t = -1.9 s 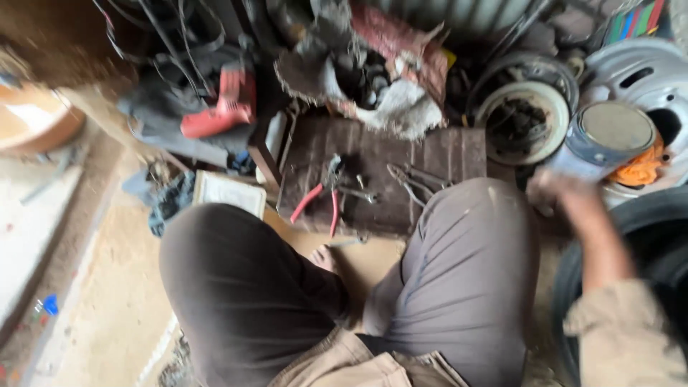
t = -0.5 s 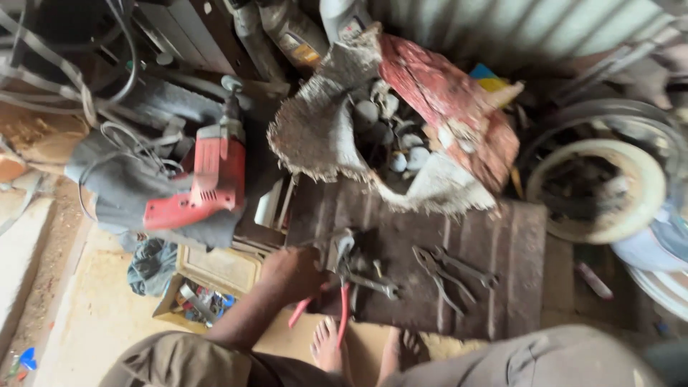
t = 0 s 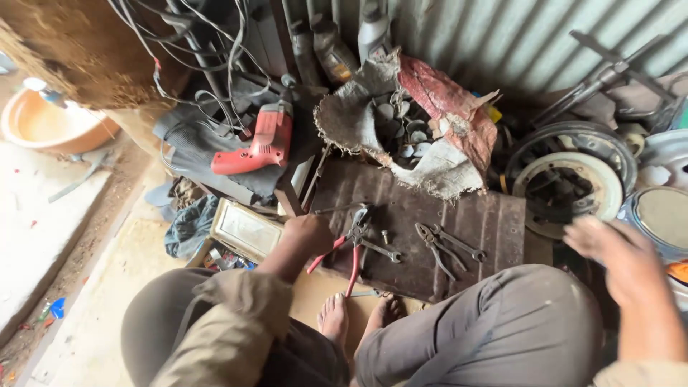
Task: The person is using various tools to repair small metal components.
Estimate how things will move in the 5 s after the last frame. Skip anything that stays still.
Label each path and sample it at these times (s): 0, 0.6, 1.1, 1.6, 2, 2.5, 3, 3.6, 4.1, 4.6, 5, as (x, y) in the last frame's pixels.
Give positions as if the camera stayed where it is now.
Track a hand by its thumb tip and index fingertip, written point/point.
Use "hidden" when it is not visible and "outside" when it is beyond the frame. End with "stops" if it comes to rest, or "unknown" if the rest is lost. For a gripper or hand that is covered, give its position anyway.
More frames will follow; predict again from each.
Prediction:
bent brass tire valve stem: (338, 209) (336, 212) (393, 225) (388, 233) (352, 235) (337, 252) (331, 249) (322, 257) (321, 241) (310, 231) (299, 228)
left hand: (324, 241)/(320, 240) (320, 224)/(317, 219) (357, 242)/(347, 233) (358, 253)/(345, 250) (343, 258)/(337, 262) (348, 259)/(341, 251) (353, 260)/(353, 251) (338, 257)/(342, 247) (340, 255)/(339, 243) (327, 249)/(337, 243) (306, 238)/(319, 252)
right hand: (596, 225)/(582, 226) (423, 259)/(425, 256) (411, 234)/(405, 235) (431, 235)/(419, 235) (405, 221)/(404, 192) (376, 248)/(367, 224) (363, 254)/(354, 227) (361, 260)/(352, 237) (392, 239)/(386, 210) (399, 253)/(398, 245) (385, 268)/(387, 259)

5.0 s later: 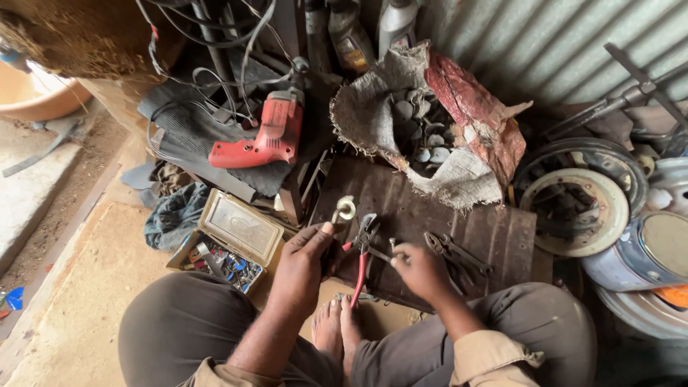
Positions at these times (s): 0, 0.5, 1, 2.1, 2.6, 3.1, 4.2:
bent brass tire valve stem: (337, 215) (346, 218) (364, 216) (369, 225) (385, 237) (392, 258) (363, 220)
dark steel combination wrench: (468, 255) (468, 255) (468, 249) (389, 269) (421, 255) (428, 271) (396, 265)
left hand: (327, 223)/(338, 239) (334, 228)/(350, 232) (355, 223)/(367, 234) (364, 239)/(368, 245) (379, 246)/(376, 266) (382, 271)/(379, 292) (356, 227)/(367, 253)
right hand: (394, 259)/(396, 249) (427, 253)/(429, 245) (466, 256)/(470, 246) (392, 259)/(385, 258) (416, 255)/(407, 254) (420, 275)/(414, 265) (408, 270)/(404, 261)

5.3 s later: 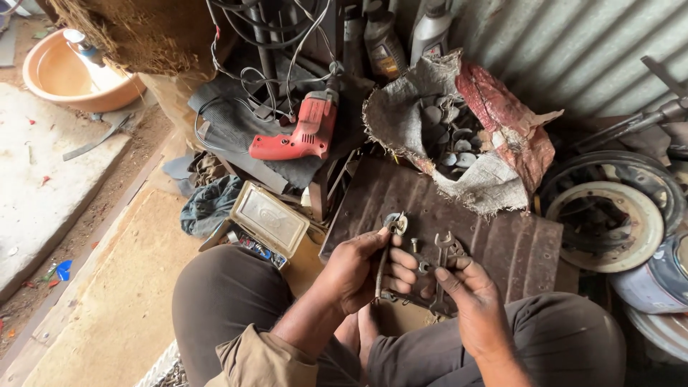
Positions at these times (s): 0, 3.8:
bent brass tire valve stem: (384, 256) (359, 231)
dark steel combination wrench: (441, 273) (467, 250)
left hand: (378, 228)/(399, 242) (364, 246)/(359, 244)
right hand: (441, 272)/(439, 266) (417, 327)/(410, 337)

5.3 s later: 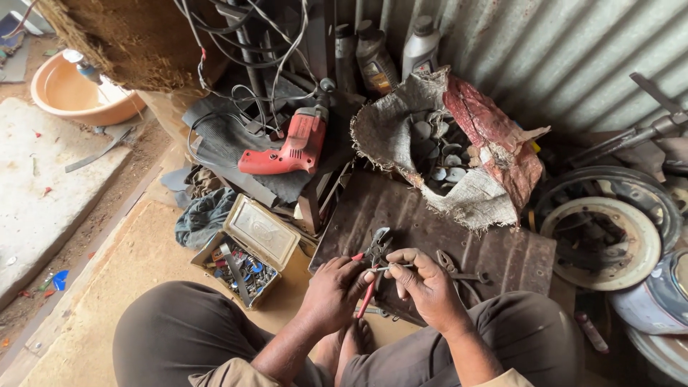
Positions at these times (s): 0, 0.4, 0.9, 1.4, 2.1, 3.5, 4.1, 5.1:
bent brass tire valve stem: (362, 273) (332, 277) (297, 283) (292, 289) (296, 297) (314, 243) (334, 212) (329, 217)
small metal valve tool: (391, 268) (387, 272) (376, 300) (372, 304) (380, 303) hidden hidden (421, 232)
left hand: (373, 276)/(366, 269) (364, 282)/(363, 267) (359, 305)/(355, 299) (363, 307)/(361, 296) (369, 305)/(367, 301) (390, 265)/(390, 255) (412, 229)/(406, 223) (402, 232)/(397, 227)
right hand: (395, 270)/(388, 261) (395, 277)/(395, 270) (388, 297)/(390, 309) (380, 305)/(374, 289) (387, 306)/(382, 297) (423, 252)/(421, 239) (434, 216)/(425, 212) (428, 230)/(427, 240)

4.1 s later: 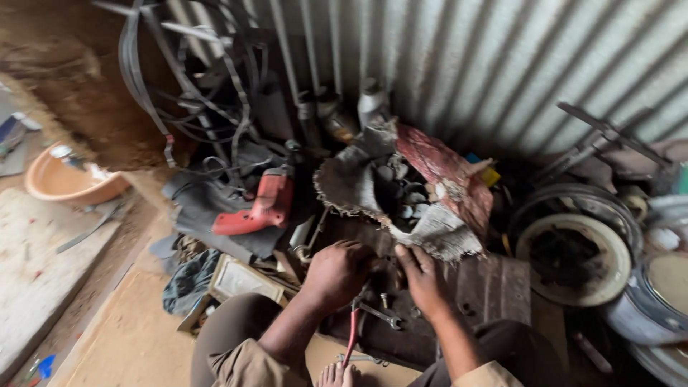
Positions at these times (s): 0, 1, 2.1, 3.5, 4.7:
bent brass tire valve stem: (304, 256) (299, 261) (297, 280) (294, 275) (293, 275)
small metal valve tool: hidden (389, 265) (382, 264) (376, 269) (374, 270)
left hand: (376, 264)/(372, 258) (367, 267)/(363, 264) (363, 268)/(356, 270) (363, 270)/(355, 270) (360, 275)/(357, 275)
right hand: (401, 249)/(394, 246) (395, 263)/(396, 273) (390, 269)/(389, 271) (381, 274)/(378, 272) (379, 276)/(374, 271)

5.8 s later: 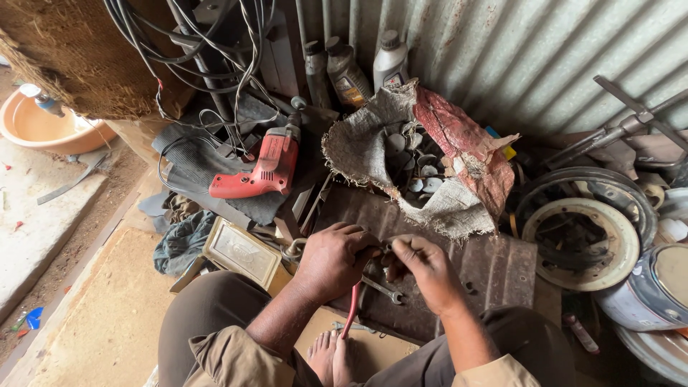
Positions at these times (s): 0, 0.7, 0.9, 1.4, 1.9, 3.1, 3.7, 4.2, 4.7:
bent brass tire valve stem: (297, 247) (301, 263) (301, 262) (297, 264) (296, 260) (368, 253) stops
right hand: (398, 245)/(388, 251) (393, 257)/(388, 253) (394, 253)/(388, 245) (393, 252)/(386, 256) (400, 248)/(389, 257) (387, 259)/(385, 248) (387, 261)/(386, 246) (399, 246)/(397, 259) (403, 244)/(402, 245)

